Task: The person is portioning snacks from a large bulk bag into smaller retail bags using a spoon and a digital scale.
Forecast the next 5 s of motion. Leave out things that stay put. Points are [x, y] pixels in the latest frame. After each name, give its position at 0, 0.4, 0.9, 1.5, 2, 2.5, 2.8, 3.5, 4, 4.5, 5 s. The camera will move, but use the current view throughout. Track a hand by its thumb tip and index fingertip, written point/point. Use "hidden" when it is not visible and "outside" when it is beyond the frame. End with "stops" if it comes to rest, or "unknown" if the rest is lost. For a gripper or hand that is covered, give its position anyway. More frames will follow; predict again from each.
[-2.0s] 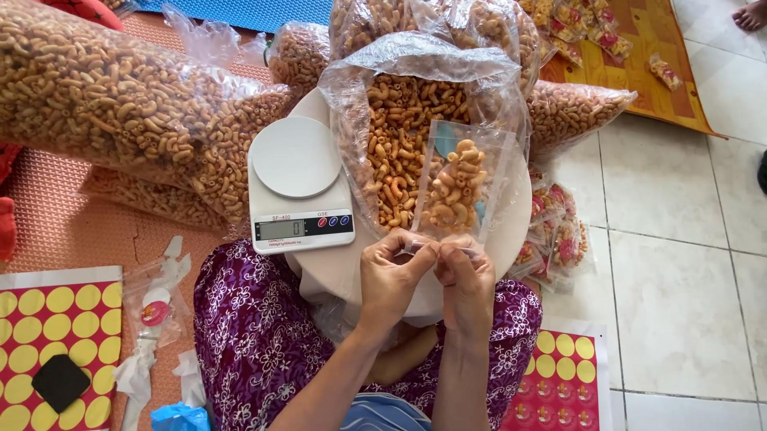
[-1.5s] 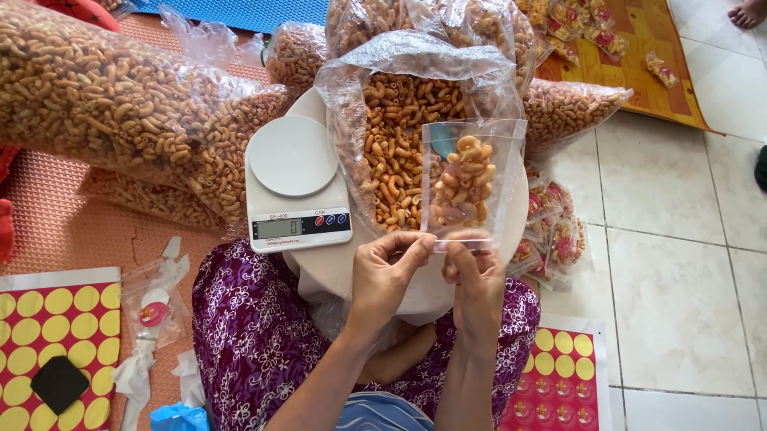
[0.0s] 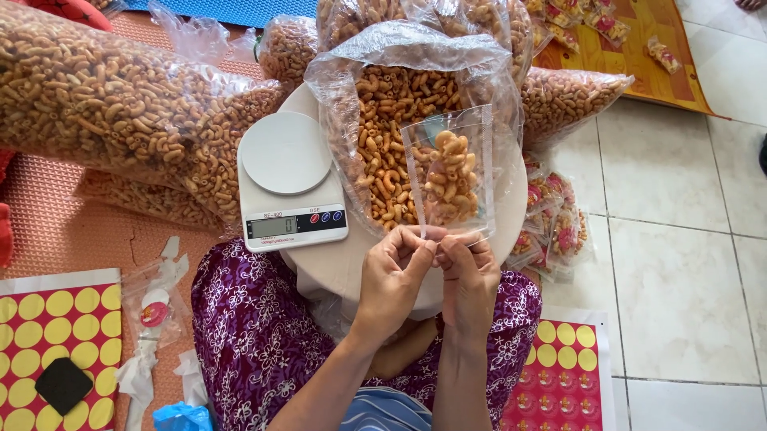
small clear snack pouch with pink sticker: [452, 177] [448, 177] [448, 178] [452, 189] [468, 181] [468, 183] [467, 186] [473, 177] [468, 179] [467, 190] [450, 185]
left hand: [434, 241]/[432, 257] [460, 248]/[448, 258] [453, 250]/[441, 271] [444, 257]/[428, 276] [446, 241]/[440, 253] [444, 248]/[439, 260] [440, 251]/[430, 257] [449, 241]/[448, 262] [450, 245]/[444, 265] [436, 251]/[430, 266] [430, 273]/[381, 224]
right hand: [450, 240]/[455, 249] [464, 238]/[465, 250] [462, 246]/[466, 255] [480, 239]/[481, 254] [462, 237]/[460, 245] [471, 240]/[475, 251] [484, 240]/[481, 250] [452, 243]/[446, 253] [454, 246]/[456, 255] [484, 241]/[480, 248] [479, 251]/[468, 261]

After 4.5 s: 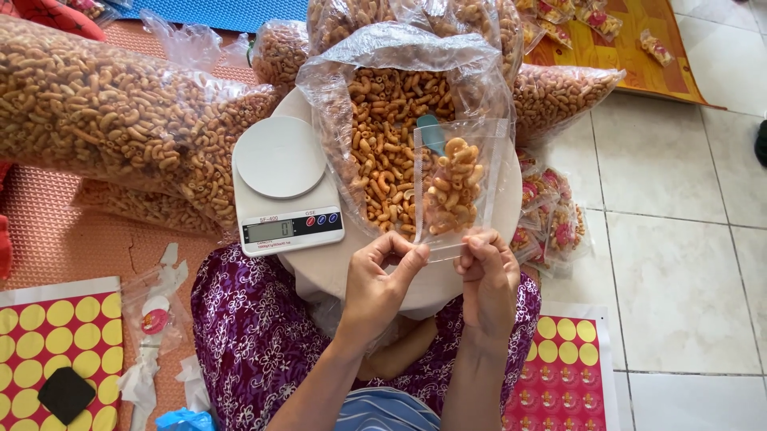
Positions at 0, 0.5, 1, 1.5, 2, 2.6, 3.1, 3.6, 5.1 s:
small clear snack pouch with pink sticker: [457, 188] [438, 183] [280, 179] [274, 151] [277, 158] stops
small clear snack pouch with pink sticker: hidden hidden hidden hidden hidden hidden [443, 383] [437, 326] [418, 241]
left hand: [428, 249]/[422, 264] [421, 270]/[370, 223] [282, 224]/[274, 247] [286, 184]/[226, 156] [363, 272]/[363, 268] [409, 327]/[407, 306] [441, 371]/[451, 371] [418, 327]/[417, 317] [399, 310]/[455, 233]
right hand: [475, 238]/[472, 245] [470, 247]/[460, 258] [468, 266]/[467, 264] [555, 266]/[549, 266] [403, 335]/[391, 333] [411, 338]/[406, 327] [488, 382]/[470, 386] [492, 317]/[473, 306] [447, 314]/[445, 286]

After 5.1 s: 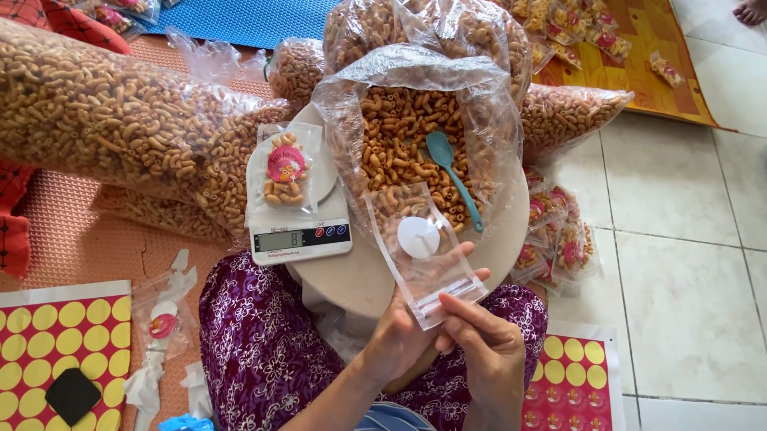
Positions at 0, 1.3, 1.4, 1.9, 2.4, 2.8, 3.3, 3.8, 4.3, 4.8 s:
small clear snack pouch with pink sticker: [424, 254] [443, 267] [443, 265] [443, 267] [434, 261] [442, 261] [429, 281] [456, 286] [414, 265] [424, 266]
left hand: [404, 322]/[461, 247] [435, 308]/[449, 248] [432, 307]/[450, 248] [423, 307]/[471, 271] [423, 292]/[437, 247] [427, 293]/[487, 292] [456, 329]/[466, 279] [478, 316]/[428, 252] [432, 303]/[401, 221] [425, 311]/[417, 224]
right hand: [451, 328]/[450, 299] [441, 344]/[462, 310] [444, 342]/[460, 314] [446, 341]/[456, 320] [451, 334]/[445, 316] [448, 324]/[441, 308] [453, 328]/[458, 312] [477, 309]/[481, 303] [441, 343]/[456, 314] [439, 335]/[439, 291]

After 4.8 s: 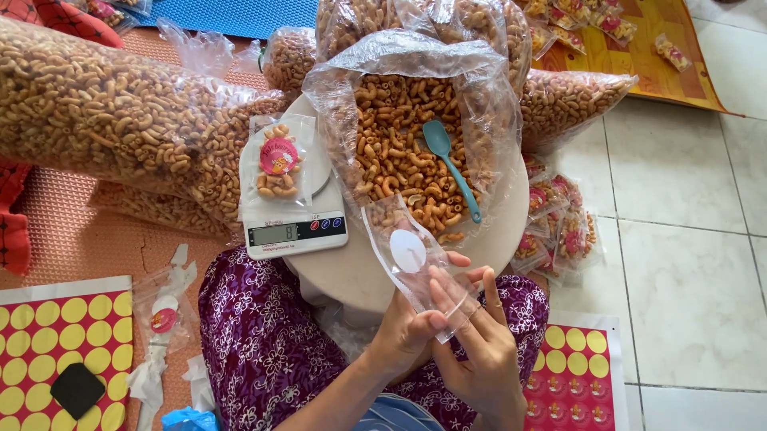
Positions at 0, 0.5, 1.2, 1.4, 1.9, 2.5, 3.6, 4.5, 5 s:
small clear snack pouch with pink sticker: [417, 263] [410, 269] [418, 261] [411, 258] [393, 226] [381, 164] [366, 126] [350, 122] [372, 124]
teal plastic spoon: [449, 163] [449, 163] [449, 163] [449, 163] [449, 163] [461, 118] [476, 123] [457, 155] [443, 164]
left hand: [414, 311]/[410, 220] [410, 281]/[392, 205] [408, 283]/[428, 221] [404, 274]/[431, 226] [382, 207]/[431, 208] [365, 125]/[394, 142] [359, 94]/[376, 112] [332, 87]/[354, 101] [363, 88]/[380, 104]
right hand: [434, 333]/[432, 288] [429, 324]/[426, 287] [420, 327]/[421, 285] [418, 325]/[415, 285] [463, 225]/[471, 212] [480, 145]/[479, 137] [504, 125]/[497, 123] [468, 163]/[464, 152] [454, 175]/[446, 161]

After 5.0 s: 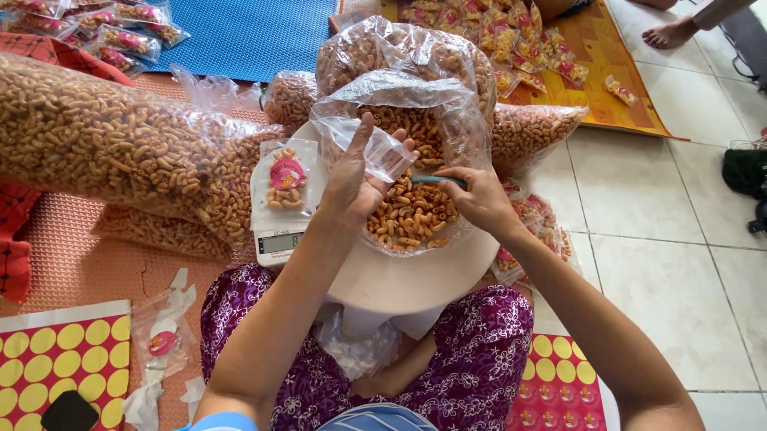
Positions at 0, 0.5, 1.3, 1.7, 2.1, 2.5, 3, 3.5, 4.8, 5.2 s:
small clear snack pouch with pink sticker: [369, 148] [372, 138] [376, 141] [379, 134] [385, 140] [386, 136] [388, 137] [390, 139] stops
teal plastic spoon: [431, 180] [447, 173] [450, 136] [429, 118] [446, 128] [468, 154] [439, 172] [428, 178] [426, 121] [445, 111]
left hand: [363, 118]/[374, 132] [368, 110]/[382, 124] [369, 104]/[411, 123] [366, 100]/[405, 121] [375, 103]/[407, 122] [355, 101]/[391, 122] [363, 103]/[390, 123] [373, 102]/[390, 121] [374, 108]/[401, 119] [368, 108]/[408, 125]
right hand: [441, 189]/[433, 178] [478, 182]/[471, 173] [485, 136]/[475, 130] [467, 115]/[455, 112] [486, 139]/[477, 136] [484, 169]/[480, 156] [442, 182]/[435, 170] [444, 188]/[440, 178] [469, 121]/[454, 112] [500, 112]/[490, 113]

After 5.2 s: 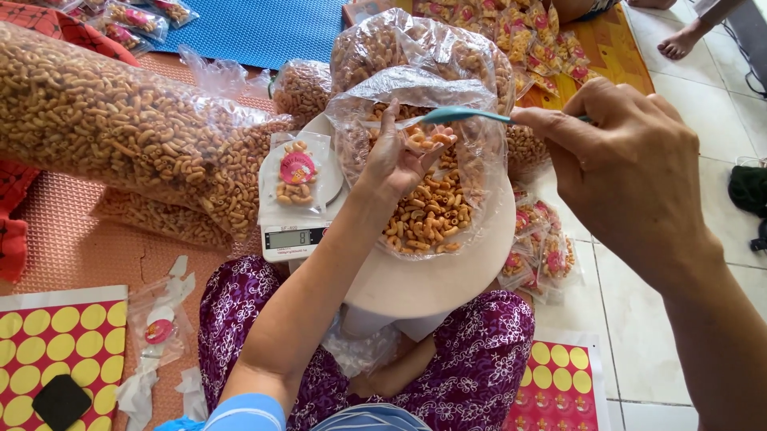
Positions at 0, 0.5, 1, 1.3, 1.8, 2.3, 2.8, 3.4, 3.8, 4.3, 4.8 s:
small clear snack pouch with pink sticker: [413, 140] [410, 142] [410, 142] [415, 142] [412, 144] [421, 143] [420, 144] [422, 141] [414, 146] [407, 179] [435, 174]
teal plastic spoon: [482, 114] [473, 127] [481, 197] [463, 199] [482, 189] [531, 148] [456, 135] [465, 145] [500, 136] [455, 192] hidden
left hand: [388, 104]/[427, 124] [382, 111]/[400, 102] [389, 102]/[415, 125] [397, 100]/[416, 126] [394, 100]/[407, 124] [394, 109]/[418, 122] [396, 107]/[432, 127] [400, 107]/[432, 130] [388, 113]/[423, 130] [391, 147]/[412, 163] [436, 192]/[426, 178]
right hand: [539, 118]/[527, 118] [514, 140]/[510, 133] [501, 205]/[495, 196] [477, 206]/[467, 198] [519, 193]/[509, 186] [585, 153]/[573, 144] [494, 137]/[476, 135] [508, 145]/[491, 144] [548, 157]/[540, 146] [470, 203]/[487, 192] [455, 200]/[471, 190]

